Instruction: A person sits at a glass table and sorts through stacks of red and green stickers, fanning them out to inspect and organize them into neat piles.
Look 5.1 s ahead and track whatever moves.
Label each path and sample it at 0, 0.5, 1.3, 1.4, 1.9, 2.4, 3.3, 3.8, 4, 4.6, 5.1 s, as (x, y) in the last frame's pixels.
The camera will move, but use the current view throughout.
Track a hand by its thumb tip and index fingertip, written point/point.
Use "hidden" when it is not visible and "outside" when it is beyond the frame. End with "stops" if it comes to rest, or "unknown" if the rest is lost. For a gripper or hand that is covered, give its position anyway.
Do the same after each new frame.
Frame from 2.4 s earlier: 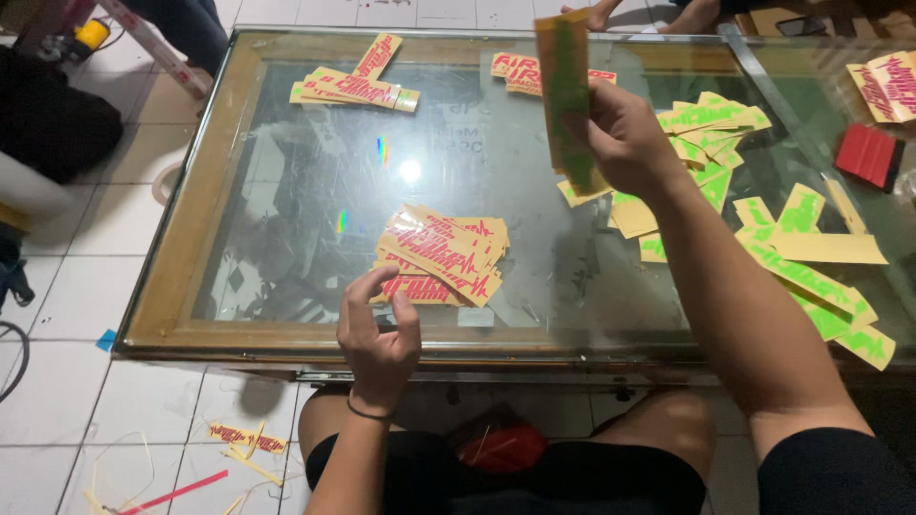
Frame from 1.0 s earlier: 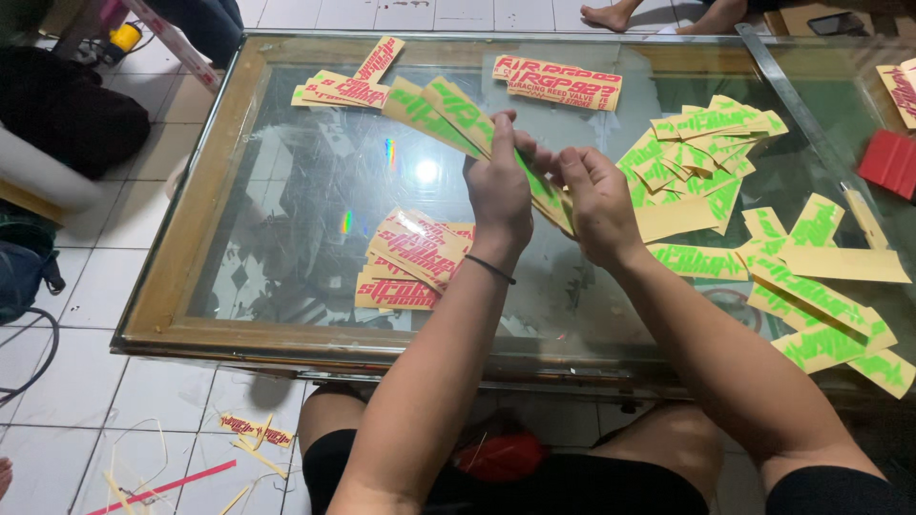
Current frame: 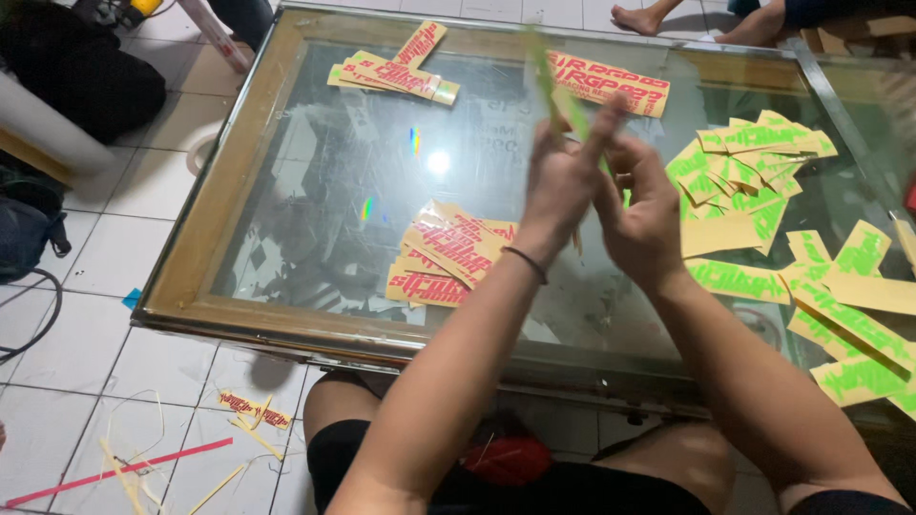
stack of green-printed stickers: (570, 122) (627, 119) (569, 155) (576, 148) (565, 183) (565, 179) (575, 167) (592, 144) (580, 134) (560, 148) (524, 150)
left hand: (625, 109)/(596, 154) (614, 156)/(607, 148) (593, 118)/(610, 124) (603, 128)/(589, 107) (545, 187)/(544, 187) (537, 190)/(544, 179) (551, 137)/(527, 99) (616, 197)/(623, 165) (597, 178)/(590, 134) (577, 174)/(570, 142) (544, 165)/(553, 145)
right hand: (595, 177)/(601, 151) (668, 164)/(772, 73) (582, 194)/(579, 160) (602, 190)/(600, 160) (576, 207)/(573, 170) (582, 200)/(596, 141) (594, 187)/(591, 182) (604, 190)/(578, 170) (597, 170)/(605, 129) (586, 184)/(611, 112) (536, 214)/(547, 162)

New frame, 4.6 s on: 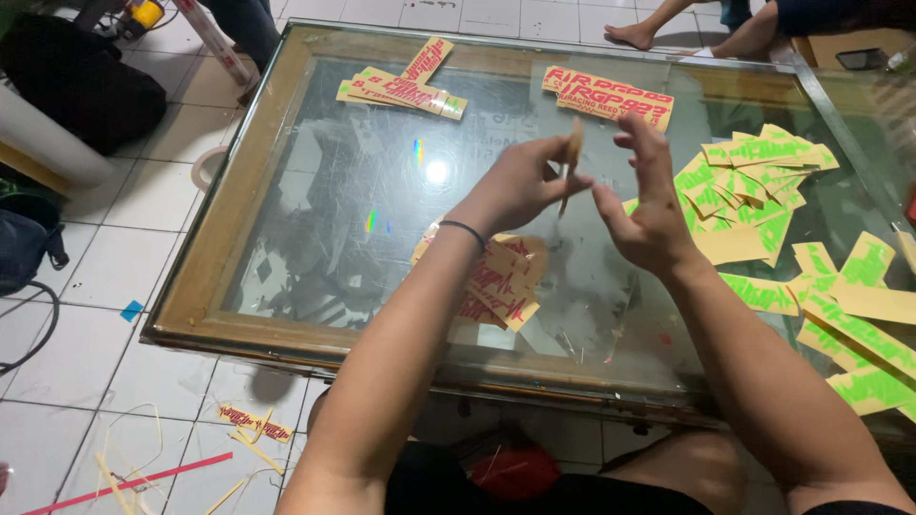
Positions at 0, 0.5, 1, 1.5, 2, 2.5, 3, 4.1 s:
stack of green-printed stickers: (571, 164) (537, 167) (429, 176) (434, 180) (467, 214) (467, 241) (367, 257) (446, 273)
left hand: (589, 190)/(580, 158) (558, 182)/(565, 162) (436, 180)/(447, 161) (442, 182)/(454, 163) (480, 239)/(492, 227) (479, 269)/(496, 264) (384, 271)/(399, 270) (465, 302)/(478, 295)
right hand: (597, 199)/(623, 130) (549, 230)/(559, 179) (605, 479)/(580, 488) (506, 261)/(495, 237) (520, 229)/(516, 245) (517, 249)/(518, 250) (511, 251)/(508, 213) (509, 247)/(499, 257)

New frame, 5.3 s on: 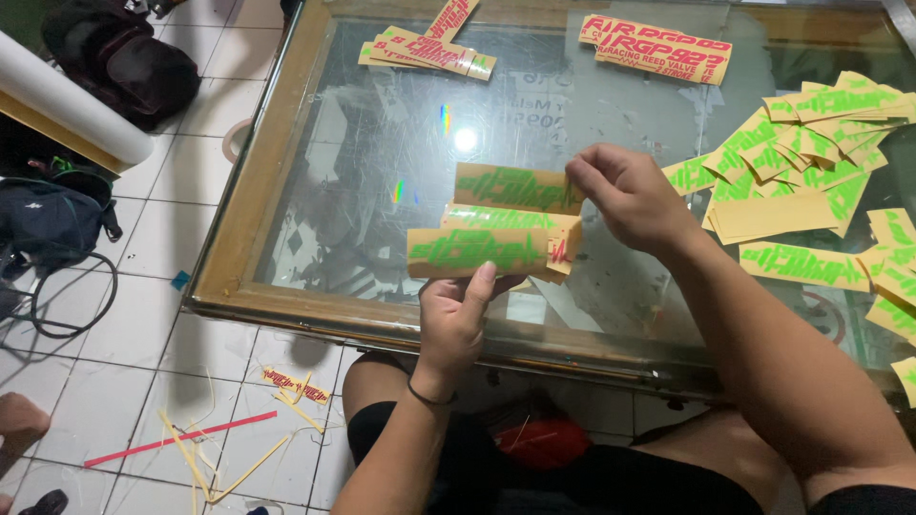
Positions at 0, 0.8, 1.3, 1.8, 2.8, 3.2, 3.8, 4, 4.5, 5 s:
green-printed yellow sticker: hidden hidden hidden hidden (516, 180) (496, 216) stops
right hand: (574, 178)/(565, 194) (535, 213)/(528, 225) (562, 175)/(563, 197) (559, 184)/(553, 195) (563, 182)/(558, 205) (535, 235)/(535, 230) (533, 234)/(537, 244) stops

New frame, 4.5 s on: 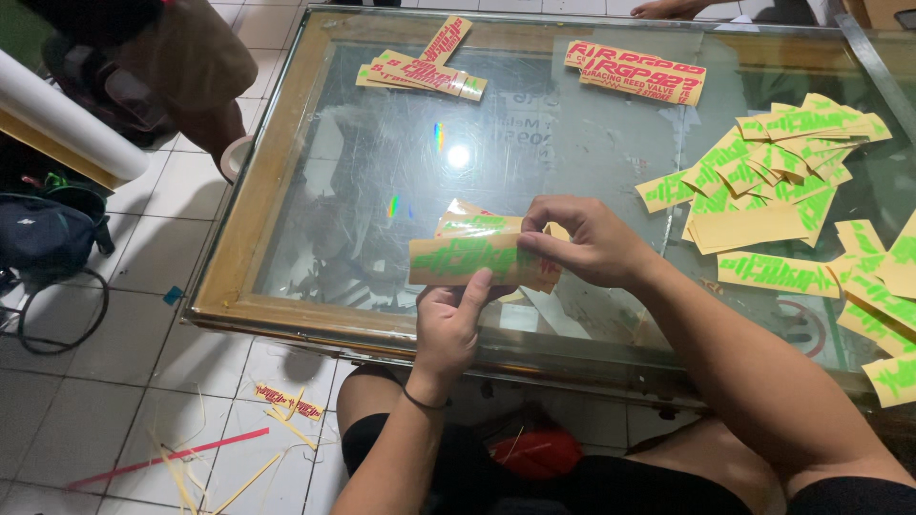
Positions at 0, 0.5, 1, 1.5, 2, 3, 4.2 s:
green-printed yellow sticker: hidden hidden hidden (517, 167) (519, 149) (500, 177) hidden
right hand: (522, 243)/(524, 251) (524, 243)/(524, 251) (531, 230)/(519, 245) (577, 176)/(567, 187) (578, 173)/(565, 185) (555, 190)/(546, 207) (545, 197)/(533, 203)

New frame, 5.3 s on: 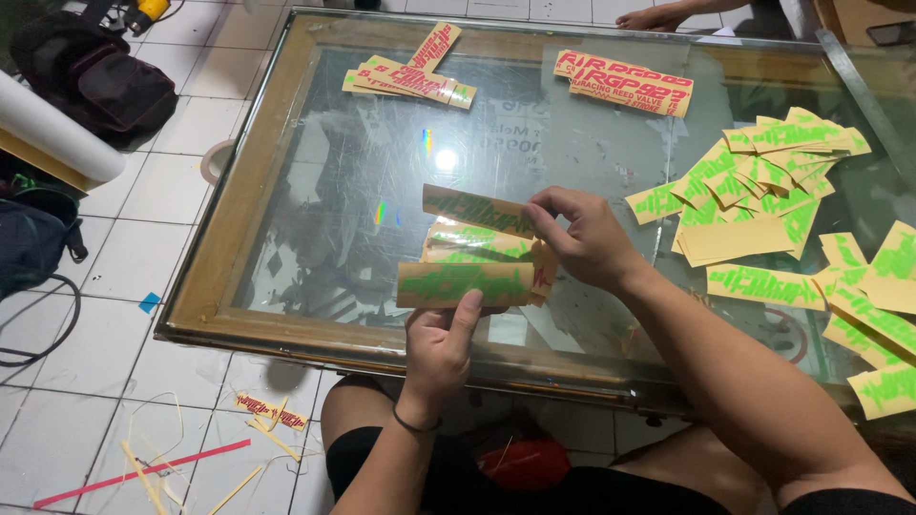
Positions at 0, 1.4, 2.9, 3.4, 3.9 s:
stack of green-printed stickers: (465, 285) (445, 284) (455, 284) stops
green-printed yellow sticker: hidden hidden (486, 223) (476, 244) (476, 244)
left hand: (484, 306)/(496, 297) (459, 300)/(472, 286) (474, 304)/(488, 299) stops
right hand: (530, 216)/(521, 225) (519, 219)/(515, 233) (525, 219)/(532, 236) (510, 240)/(520, 231) (509, 274)/(502, 262)

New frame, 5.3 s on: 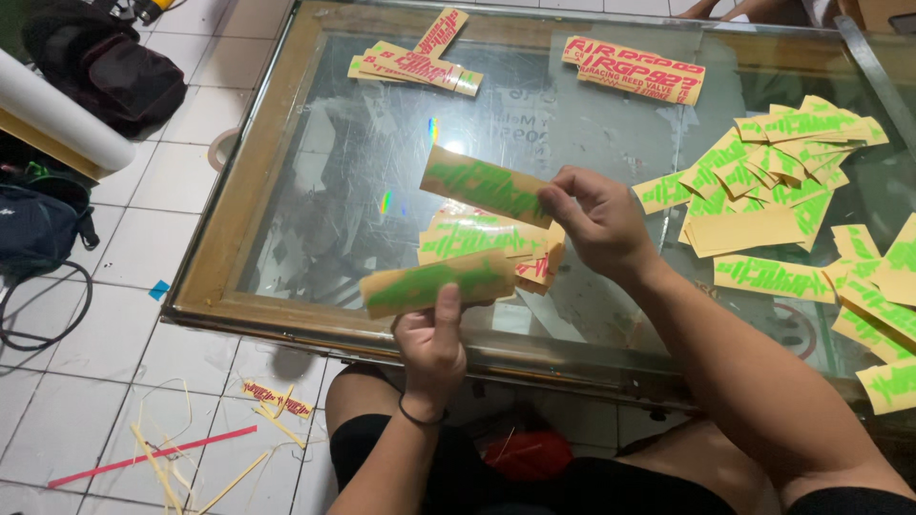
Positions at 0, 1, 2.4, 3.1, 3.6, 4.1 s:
stack of green-printed stickers: (437, 283) (442, 283) (440, 292) (453, 292) (463, 280) (486, 242)
green-printed yellow sticker: (488, 186) (474, 223) hidden hidden hidden hidden
green-printed yellow sticker: hidden hidden hidden (487, 229) (469, 236) hidden
left hand: (456, 301)/(467, 290) (462, 299)/(474, 296) (466, 304)/(473, 300) (464, 299)/(485, 315) (480, 292)/(491, 303) (482, 298)/(488, 288)
right hand: (545, 199)/(546, 222) (524, 224)/(515, 220) (517, 235)/(525, 220) (529, 232)/(536, 241) (509, 271)/(496, 273) (521, 240)/(523, 244)

